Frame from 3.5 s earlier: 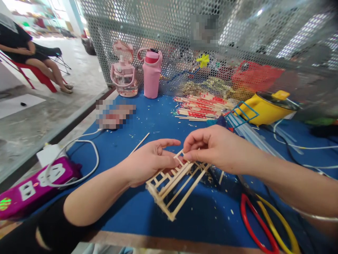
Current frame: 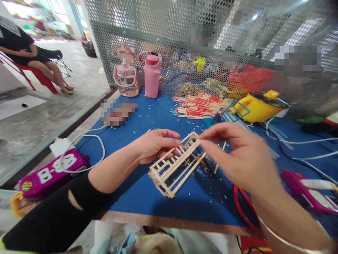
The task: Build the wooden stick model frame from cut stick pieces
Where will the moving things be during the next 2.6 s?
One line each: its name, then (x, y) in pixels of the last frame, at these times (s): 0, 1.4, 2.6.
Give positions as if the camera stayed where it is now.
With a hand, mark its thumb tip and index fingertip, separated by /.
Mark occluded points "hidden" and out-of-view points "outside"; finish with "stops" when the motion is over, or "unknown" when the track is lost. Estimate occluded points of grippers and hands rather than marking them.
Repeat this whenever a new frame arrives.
wooden stick model frame: (177, 164) (174, 161) (186, 160)
left hand: (181, 144)/(179, 137) (173, 145)/(179, 133) (220, 209)/(215, 216)
right hand: (198, 141)/(200, 142) (182, 142)/(184, 136) (220, 210)/(213, 212)

